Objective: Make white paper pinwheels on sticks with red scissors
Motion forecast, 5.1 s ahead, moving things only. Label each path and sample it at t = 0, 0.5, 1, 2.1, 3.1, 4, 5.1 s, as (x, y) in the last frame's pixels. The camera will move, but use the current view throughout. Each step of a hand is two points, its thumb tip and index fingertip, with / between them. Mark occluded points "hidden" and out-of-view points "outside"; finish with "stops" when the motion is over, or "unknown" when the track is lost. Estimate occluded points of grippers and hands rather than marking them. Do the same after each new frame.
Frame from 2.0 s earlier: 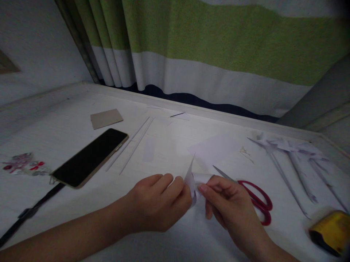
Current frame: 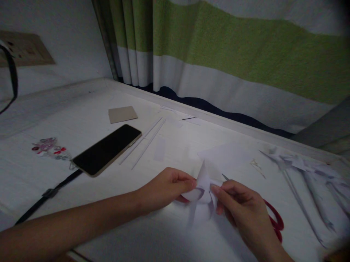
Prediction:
left hand: (201, 186)/(204, 196) (206, 189)/(205, 202) (208, 207)/(207, 194) (208, 198)/(205, 199) (210, 208)/(208, 199) (211, 216)/(212, 200) (205, 192)/(195, 203)
right hand: (211, 188)/(217, 195) (209, 192)/(212, 199) (209, 200)/(209, 211) (210, 197)/(213, 195) (207, 205)/(209, 199) (211, 200)/(214, 193) (207, 198)/(209, 193)

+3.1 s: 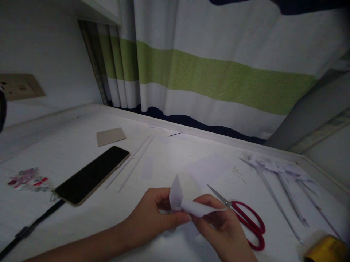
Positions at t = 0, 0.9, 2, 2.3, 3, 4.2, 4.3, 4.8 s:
white paper pinwheel: (186, 206) (187, 210) (187, 209) (187, 208) (183, 206) (152, 150) (147, 148) (71, 106)
left hand: (191, 219)/(190, 211) (191, 228)/(194, 212) (186, 205)/(180, 219) (185, 204)/(181, 217) (184, 201)/(179, 215) (154, 153)/(158, 149) (148, 148)/(152, 145) (76, 106)/(80, 106)
right hand: (190, 218)/(192, 211) (193, 212)/(196, 204) (191, 211)/(192, 206) (191, 209)/(194, 208) (201, 215)/(189, 212) (164, 161)/(154, 155) (165, 156)/(154, 149) (159, 141)/(160, 138)

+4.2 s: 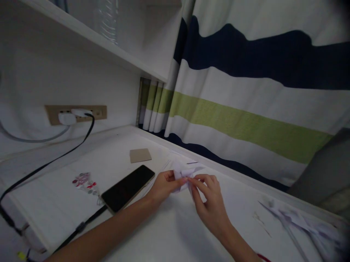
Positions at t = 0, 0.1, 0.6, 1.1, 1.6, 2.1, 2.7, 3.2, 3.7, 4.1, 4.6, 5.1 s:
white paper pinwheel: (185, 175) (182, 174) (141, 135) (143, 128) (165, 120) (260, 161) (260, 170) (252, 178) (251, 182) (251, 175) (243, 168) (231, 161)
rolled white paper stick: (160, 185) (160, 185) (160, 185) (164, 182) (172, 169) (267, 164) (253, 182) (253, 185) (256, 189) (257, 193) (258, 197) (259, 201)
left hand: (189, 179)/(188, 176) (184, 173)/(184, 171) (145, 136)/(145, 136) (143, 129)/(145, 130) (168, 122)/(168, 124) (263, 165)/(263, 157) (278, 175)/(289, 182) (258, 189)/(274, 179) (254, 191)/(252, 173) (252, 182)/(252, 178) (247, 169)/(241, 166) (237, 163)/(231, 161)
right hand: (195, 188)/(187, 180) (197, 184)/(189, 176) (183, 167)/(183, 164) (168, 163)/(166, 161) (192, 148)/(189, 143) (268, 156)/(273, 144) (266, 180)/(268, 168) (269, 183)/(269, 170) (272, 185)/(280, 176) (269, 181)/(275, 176) (252, 176)/(248, 170) (244, 179)/(239, 174)

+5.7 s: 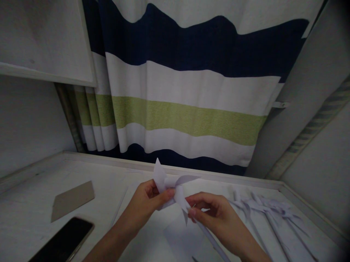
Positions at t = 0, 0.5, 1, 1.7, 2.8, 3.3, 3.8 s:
white paper pinwheel: (173, 187) (173, 188) (174, 186) (198, 191) (272, 203) (267, 194) (268, 194)
rolled white paper stick: (208, 235) (209, 240) (205, 237) (235, 251) (284, 245) (278, 228) (282, 225)
left hand: (177, 190)/(176, 187) (176, 192)/(174, 187) (176, 190)/(175, 188) (189, 173)/(200, 186) unknown
right hand: (189, 213)/(184, 206) (188, 213)/(182, 207) (185, 209)/(182, 204) (210, 208)/(208, 208) (271, 216)/(271, 213) (271, 208)/(271, 205) (276, 205)/(276, 203)

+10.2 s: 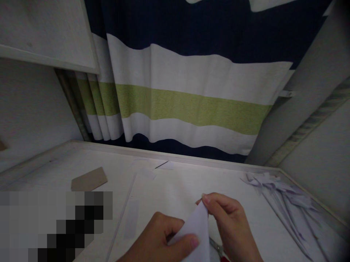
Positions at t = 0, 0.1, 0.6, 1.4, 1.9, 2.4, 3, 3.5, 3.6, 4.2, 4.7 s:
white paper sheet: (195, 234) (196, 234) (196, 233) (186, 236) (182, 235) (175, 235) (169, 232) (160, 230) (156, 228) (167, 231) (192, 255)
left hand: (199, 237)/outside (200, 240)/outside (199, 239)/outside (191, 226)/(189, 243) (186, 215)/(184, 236) (183, 207)/(179, 229) (178, 200)/(173, 220) (170, 194)/(167, 209) (167, 191)/(166, 204) (176, 204)/(176, 217) outside/(174, 230)
right hand: (201, 197)/(197, 209) (201, 196)/(198, 210) (202, 195)/(197, 207) (189, 203)/(199, 229) (186, 208)/(199, 240) (183, 213)/(198, 255) (180, 220)/(197, 258) (180, 227)/outside (183, 223)/(196, 260) (187, 220)/(192, 232) (197, 224)/(198, 233)

